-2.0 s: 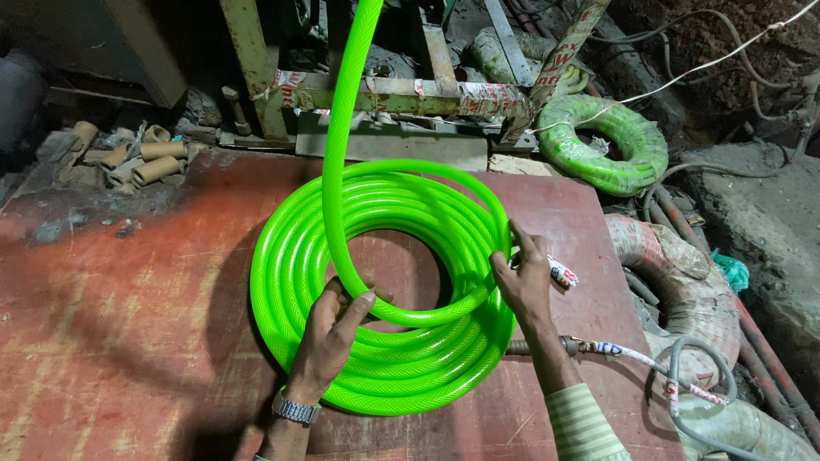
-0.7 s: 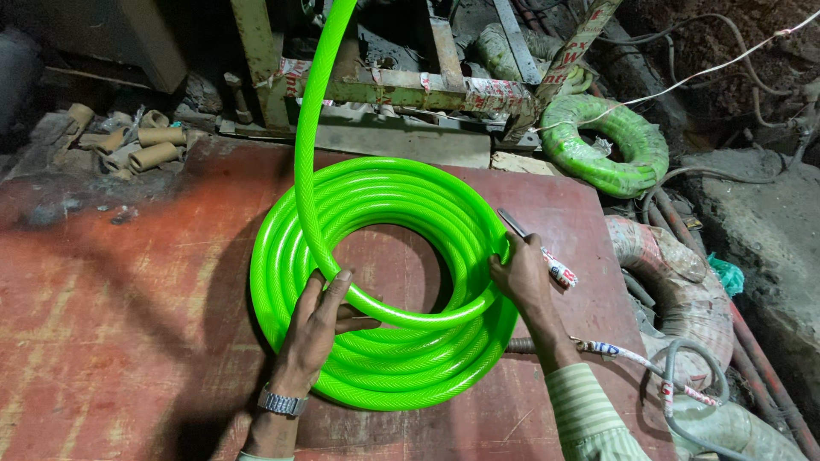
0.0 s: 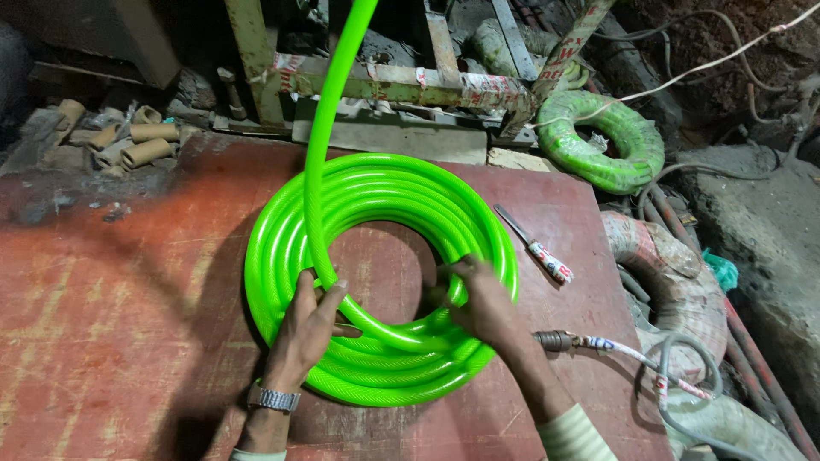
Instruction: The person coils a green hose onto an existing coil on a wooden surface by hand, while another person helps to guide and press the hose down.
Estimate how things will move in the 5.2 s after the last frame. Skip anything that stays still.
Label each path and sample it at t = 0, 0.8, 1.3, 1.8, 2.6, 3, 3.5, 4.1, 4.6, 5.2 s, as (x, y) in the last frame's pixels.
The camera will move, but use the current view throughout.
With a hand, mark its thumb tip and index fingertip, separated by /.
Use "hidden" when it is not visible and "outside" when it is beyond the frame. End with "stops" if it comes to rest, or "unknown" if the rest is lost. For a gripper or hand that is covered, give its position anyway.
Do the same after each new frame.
left hand: (342, 282)/(334, 285) (308, 267)/(301, 261) (303, 274)/(278, 248) (281, 283)/(265, 272) (277, 291)/(261, 260) (277, 293)/(260, 265) (274, 294)/(260, 259) (282, 258)/(285, 228) (278, 266)/(286, 213) (283, 265)/(284, 219)
right hand: (443, 293)/(442, 274) (406, 370)/(387, 349) (417, 385)/(404, 369) (412, 384)/(400, 369) (404, 388)/(398, 374) (330, 383)/(324, 349) (325, 402)/(320, 347) (325, 384)/(323, 341) (406, 104)/(422, 78) (428, 1)/(439, 9)

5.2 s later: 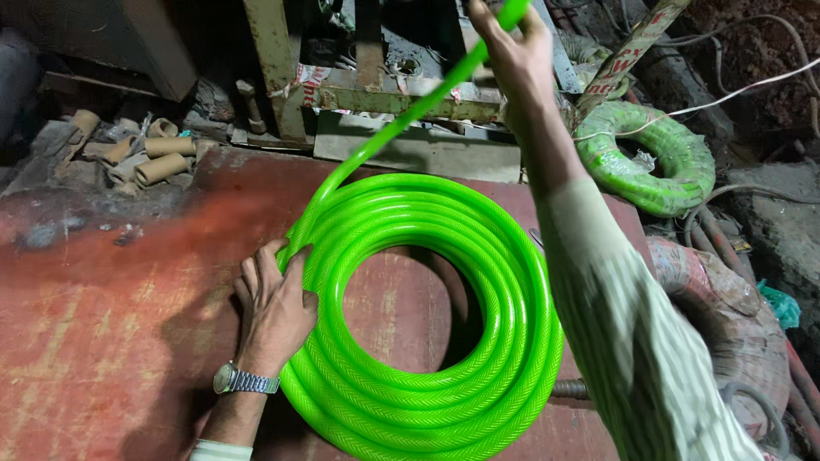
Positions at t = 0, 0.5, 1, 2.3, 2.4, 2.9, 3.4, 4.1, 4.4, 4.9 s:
left hand: (304, 299)/(308, 249) (299, 300)/(308, 252) (303, 297)/(310, 257) (299, 296)/(307, 254) (300, 296)/(306, 254) (302, 297)/(307, 254) (274, 281)/(287, 238) (299, 300)/(301, 268) (318, 334)/(300, 288) (314, 337)/(300, 284)
right hand: (480, 12)/(489, 21) (633, 134)/(631, 146) (623, 189)/(617, 187) (545, 229)/(549, 223) (542, 233)/(548, 226) (530, 241)/(540, 231) (517, 253)/(522, 237) (541, 270)/(556, 238) (550, 295)/(564, 253) (525, 308)/(526, 284)

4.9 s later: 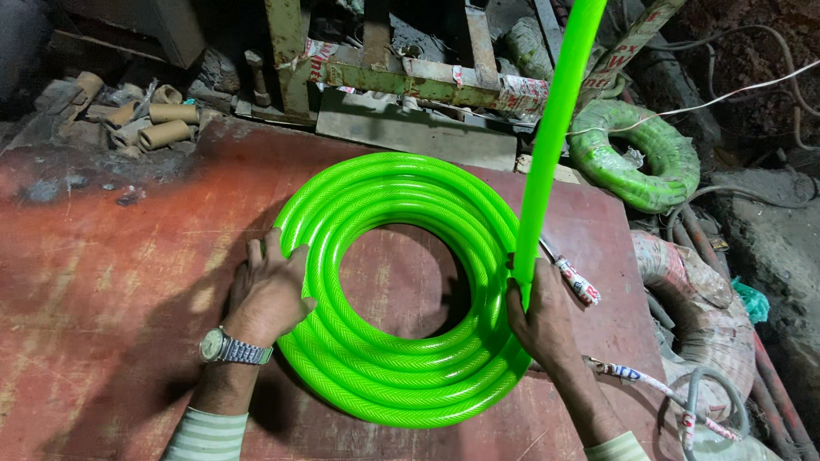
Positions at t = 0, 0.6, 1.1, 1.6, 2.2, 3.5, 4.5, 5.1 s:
left hand: (311, 302)/(300, 252) (348, 255)/(346, 228) (365, 252)/(358, 218) (385, 252)/(363, 201) (392, 255)/(391, 238) (375, 263)/(369, 249) (347, 239)/(330, 201) (332, 263)/(317, 235)
right hand: (513, 284)/(515, 261) (481, 303)/(458, 257) (478, 315)/(451, 273) (499, 308)/(468, 286) (494, 326)/(478, 302) (460, 368)/(429, 339) (451, 382)/(430, 370) (459, 384)/(436, 375)

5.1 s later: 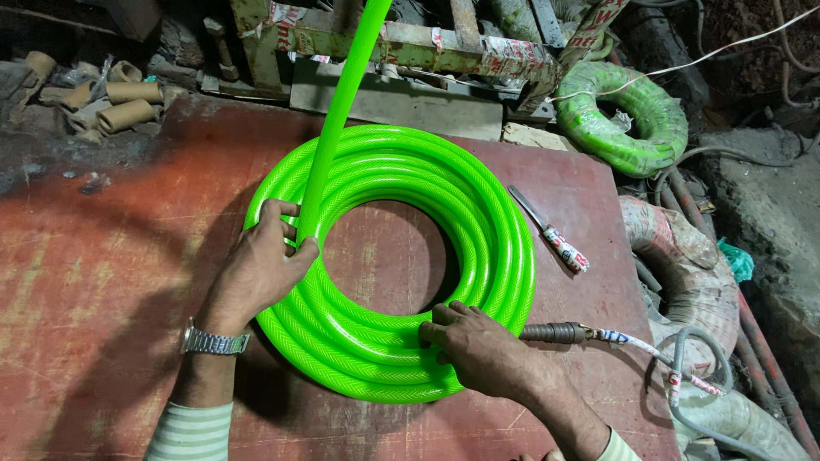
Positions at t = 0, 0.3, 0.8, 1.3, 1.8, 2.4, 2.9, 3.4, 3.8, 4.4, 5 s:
left hand: (313, 242)/(295, 214) (310, 250)/(289, 222) (297, 239)/(274, 229) (293, 226)/(280, 191) (291, 231)/(279, 196) (291, 238)/(298, 200) (291, 235)/(301, 202) stops
right hand: (449, 357)/(426, 349) (410, 360)/(409, 344) (327, 347)/(326, 319) (324, 345)/(322, 319) (330, 345)/(324, 315) (399, 6)/outside outside (634, 45)/(645, 43) (584, 94)/(595, 82) (546, 135)/(561, 120) (545, 179)/(560, 167)

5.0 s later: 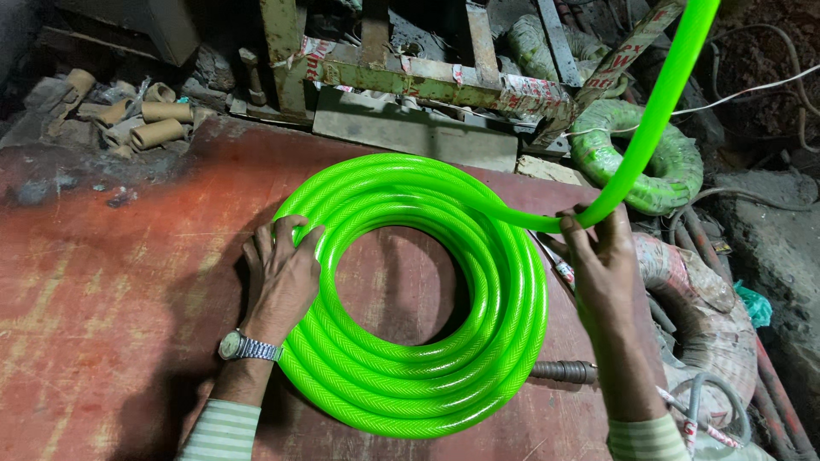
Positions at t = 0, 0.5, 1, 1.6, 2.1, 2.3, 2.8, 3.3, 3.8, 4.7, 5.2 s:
left hand: (307, 262)/(320, 233) (307, 264)/(319, 232) (306, 259)/(317, 228) (307, 249)/(323, 219) (309, 264)/(320, 230) (308, 265)/(319, 228) (308, 266)/(320, 228) (321, 254)/(324, 220) (344, 250)/(353, 221) (382, 252)/(382, 227) (323, 226)/(331, 216)
right hand: (565, 219)/(579, 207) (535, 237)/(549, 226) (523, 242)/(540, 233) (504, 258)/(519, 247) (501, 271)/(508, 263) (499, 274)/(504, 264) (499, 276)/(498, 266) (497, 292)/(498, 262) (466, 310)/(504, 268) (419, 320)/(433, 284) (443, 344)/(418, 294)

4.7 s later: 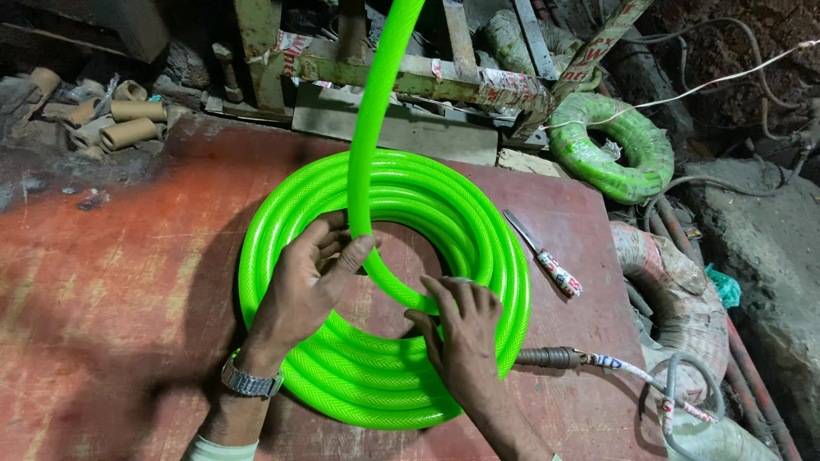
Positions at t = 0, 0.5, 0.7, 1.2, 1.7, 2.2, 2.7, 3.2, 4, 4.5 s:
left hand: (368, 247)/(367, 223) (308, 223)/(315, 214) (313, 229)/(314, 204) (311, 223)/(310, 222) (307, 225)/(295, 214) (323, 253)/(305, 220) (314, 240)/(295, 216) (315, 250)/(298, 216) (310, 266)/(293, 231) (312, 269)/(294, 226)
right hand: (407, 314)/(420, 278) (431, 337)/(405, 288) (434, 333)/(407, 291) (446, 334)/(413, 296) (457, 340)/(422, 302) (449, 366)/(419, 319) (435, 373)/(398, 339) (434, 375)/(406, 355) (417, 374)/(401, 361) (402, 386)/(362, 345)

